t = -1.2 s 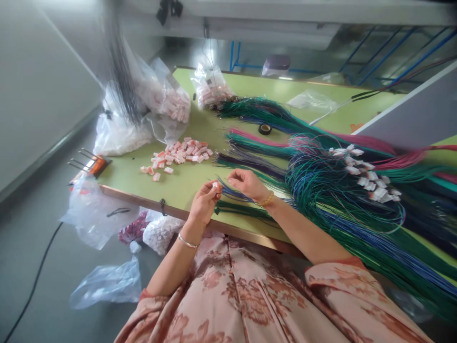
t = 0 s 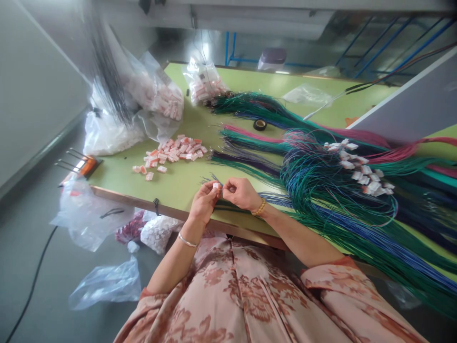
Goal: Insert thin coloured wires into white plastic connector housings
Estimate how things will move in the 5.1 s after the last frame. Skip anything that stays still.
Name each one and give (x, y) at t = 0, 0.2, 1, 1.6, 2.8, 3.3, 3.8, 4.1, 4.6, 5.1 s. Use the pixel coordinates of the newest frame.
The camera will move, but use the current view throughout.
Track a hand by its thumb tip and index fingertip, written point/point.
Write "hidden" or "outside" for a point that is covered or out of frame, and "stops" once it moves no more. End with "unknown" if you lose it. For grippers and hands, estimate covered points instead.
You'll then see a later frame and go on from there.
thin teal wire: hidden hidden hidden (274, 177) (277, 194) (275, 196) (275, 197) hidden hidden hidden
left hand: (219, 187)/(217, 184) (221, 186)/(217, 185) (221, 186)/(217, 185) (223, 187)/(219, 186) (221, 183)/(218, 180) (224, 184)/(220, 182) (227, 182)/(221, 182) stops
right hand: (222, 192)/(225, 194) (220, 192)/(224, 194) (234, 165)/(233, 166) (239, 165)/(236, 164) (229, 187)/(231, 190) (226, 189)/(230, 193) (228, 188)/(229, 192) (242, 165)/(239, 167) (246, 161)/(243, 159) (246, 157)/(245, 159)

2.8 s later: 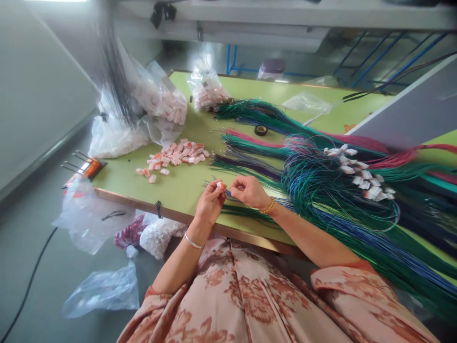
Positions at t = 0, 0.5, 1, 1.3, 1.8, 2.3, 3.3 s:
thin dark wire: hidden hidden hidden hidden hidden (286, 172) (271, 166)
right hand: (231, 190)/(233, 193) (228, 192)/(231, 196) (230, 191)/(231, 195) (243, 169)/(241, 171) (247, 165)/(245, 163) (248, 161)/(247, 163) (219, 158)/(220, 160)

